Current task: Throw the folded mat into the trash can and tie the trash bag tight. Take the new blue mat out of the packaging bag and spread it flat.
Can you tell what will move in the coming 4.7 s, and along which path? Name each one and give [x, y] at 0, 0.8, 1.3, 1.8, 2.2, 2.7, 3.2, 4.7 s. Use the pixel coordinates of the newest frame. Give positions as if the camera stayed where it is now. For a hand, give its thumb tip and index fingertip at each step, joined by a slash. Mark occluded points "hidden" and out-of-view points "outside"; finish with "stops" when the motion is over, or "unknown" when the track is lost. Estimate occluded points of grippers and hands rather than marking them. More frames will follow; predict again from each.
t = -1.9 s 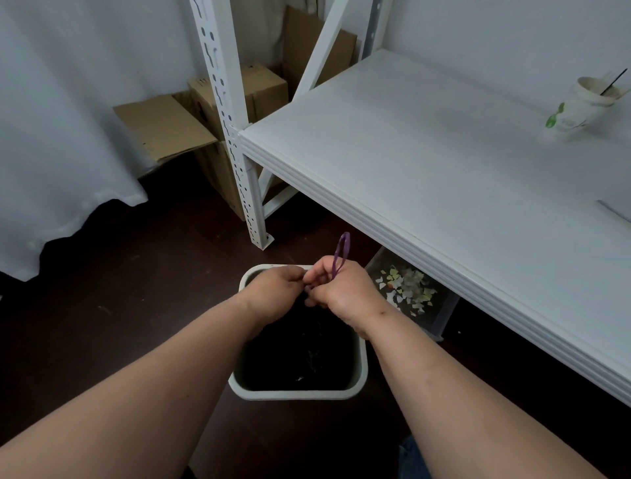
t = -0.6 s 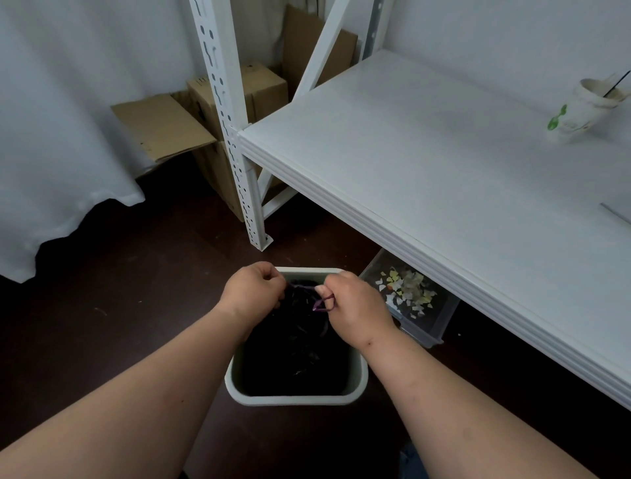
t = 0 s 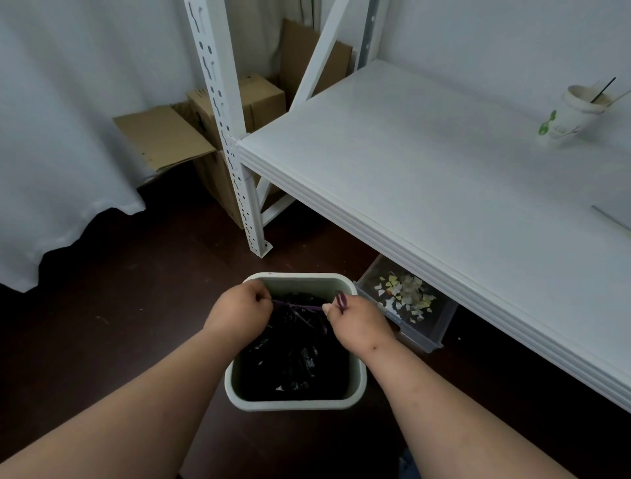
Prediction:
left hand: [261, 298]/[269, 302] [286, 255]/[286, 239] [310, 128]/[302, 113] unknown
right hand: [326, 302]/[331, 321] [326, 274]/[339, 246] [357, 196]/[365, 162] unknown

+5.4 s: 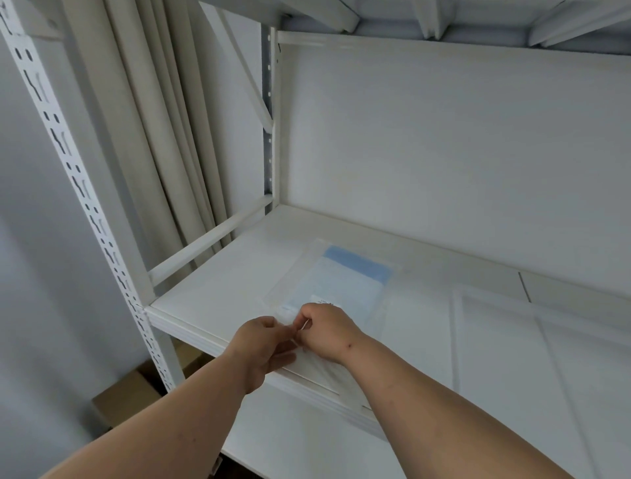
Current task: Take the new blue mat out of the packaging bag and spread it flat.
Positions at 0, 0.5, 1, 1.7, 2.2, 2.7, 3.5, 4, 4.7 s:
clear plastic packaging bag: [330, 301] [331, 299] [331, 296] [326, 292] [329, 296] [325, 297] [331, 298] [336, 289] [328, 285]
left hand: [297, 328]/[285, 335] [286, 323]/[285, 331] [268, 318]/[272, 323] [254, 309]/[260, 318] [289, 331]/[286, 331] [276, 338]/[254, 308] [292, 346]/[292, 357] [312, 312]/[307, 301] [304, 300]/[307, 293]
right hand: [297, 332]/[292, 331] [291, 323]/[290, 328] [284, 307]/[280, 316] [309, 311]/[309, 316] [307, 332]/[298, 324] [348, 302]/[339, 288] [377, 307]/[373, 310] [349, 303]/[353, 280] [337, 295]/[341, 291]

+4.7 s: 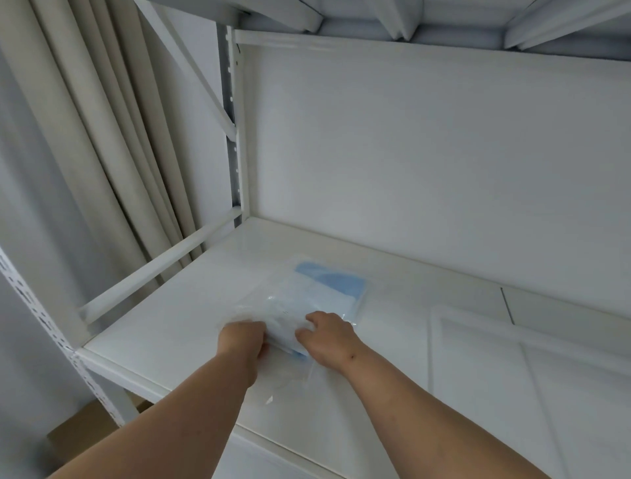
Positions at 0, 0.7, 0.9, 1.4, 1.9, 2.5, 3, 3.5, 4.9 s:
clear plastic packaging bag: [296, 311] [296, 294] [291, 301] [280, 310] [294, 306] [273, 306] [298, 301] [309, 285] [258, 298]
blue mat with darker border: [311, 306] [290, 298] [286, 299] [272, 309] [288, 315] [242, 321] [240, 342] [210, 317] [310, 335]
left hand: [264, 334]/[268, 326] [263, 296]/[266, 285] [255, 298]/[257, 285] [243, 327]/[248, 314] [270, 367]/[272, 354] [219, 348]/[213, 329] [200, 366]/[194, 343] [178, 308]/[169, 292] [277, 325]/[275, 318]
right hand: [300, 328]/[307, 320] [308, 273]/[306, 287] [335, 277]/[325, 302] [323, 325]/[313, 326] [316, 306]/[315, 290] [296, 327]/[300, 339] [309, 326]/[304, 321] [281, 322]/[312, 298] [333, 322]/[331, 315]

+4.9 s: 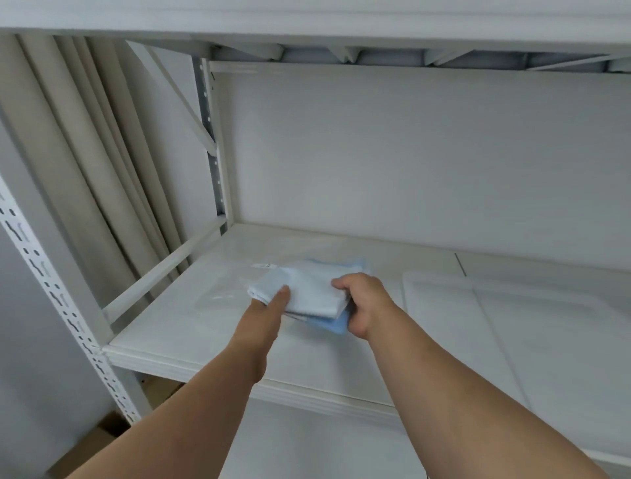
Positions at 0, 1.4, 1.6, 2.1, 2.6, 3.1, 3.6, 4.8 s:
blue mat with darker border: [311, 293] [315, 295] [313, 291] [335, 278] [436, 276] [480, 314] [492, 328] [522, 312]
left hand: [284, 287]/[280, 286] [265, 346]/[259, 358] [283, 340]/[280, 326] [306, 333]/[299, 326] [435, 331]/[414, 283] [448, 297]/[453, 297] [442, 323]/[438, 319] [551, 343]/[547, 341]
right hand: [327, 280]/[324, 279] [334, 296]/[331, 271] [333, 294]/[322, 272] [360, 290]/[345, 257] [455, 286]/[444, 255] [532, 303]/[517, 286] [560, 329]/[546, 321] [519, 317]/[499, 312]

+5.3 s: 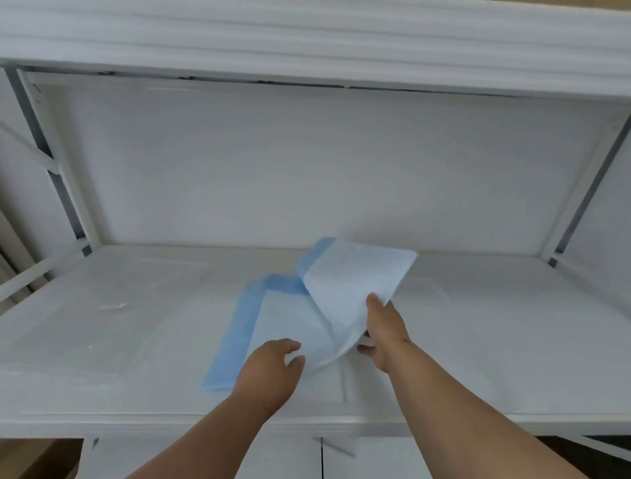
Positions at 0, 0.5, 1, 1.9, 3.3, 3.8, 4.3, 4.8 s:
blue mat with darker border: [308, 311] [306, 327] [328, 327] [355, 369] [337, 375] [342, 369] [332, 378] [344, 372]
left hand: [300, 352]/[298, 338] [287, 368]/[259, 334] [342, 372]/[350, 365] [313, 341]/[297, 320] [264, 370]/[271, 344] [287, 361]/[301, 359] [277, 344]/[273, 362] [294, 340]/[262, 325]
right hand: [371, 295]/[364, 296] [370, 301]/[371, 289] [396, 305]/[395, 286] [405, 298]/[410, 262] [333, 335]/[337, 326] [281, 335]/[295, 351] [312, 324]/[308, 324] [383, 303]/[371, 300]

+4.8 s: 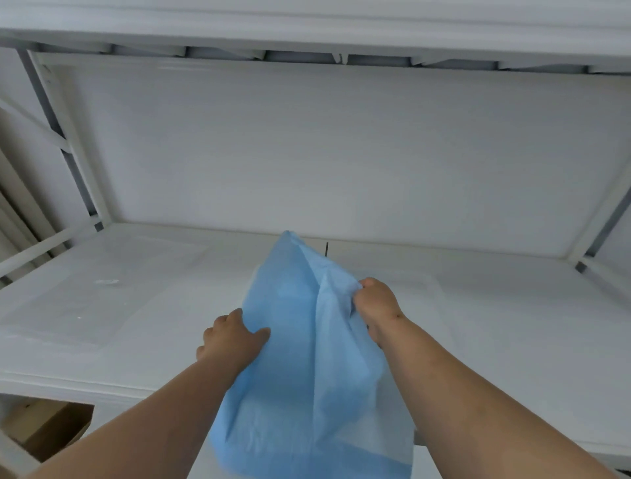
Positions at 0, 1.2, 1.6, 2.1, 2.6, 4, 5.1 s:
blue mat with darker border: [314, 365] [362, 363] [381, 374] [376, 389] [366, 378] [358, 373] [355, 368]
left hand: [266, 329]/[239, 311] [323, 285]/[321, 305] [390, 277]/[384, 292] [386, 257]/[401, 283] [345, 377]/[319, 337] [283, 348]/[276, 321] [263, 332]/[250, 300]
right hand: [362, 299]/[350, 294] [421, 308]/[419, 306] [405, 306]/[400, 305] [391, 311]/[381, 294] [457, 315]/[463, 301] [441, 395]/[434, 365] [346, 362]/[350, 317]

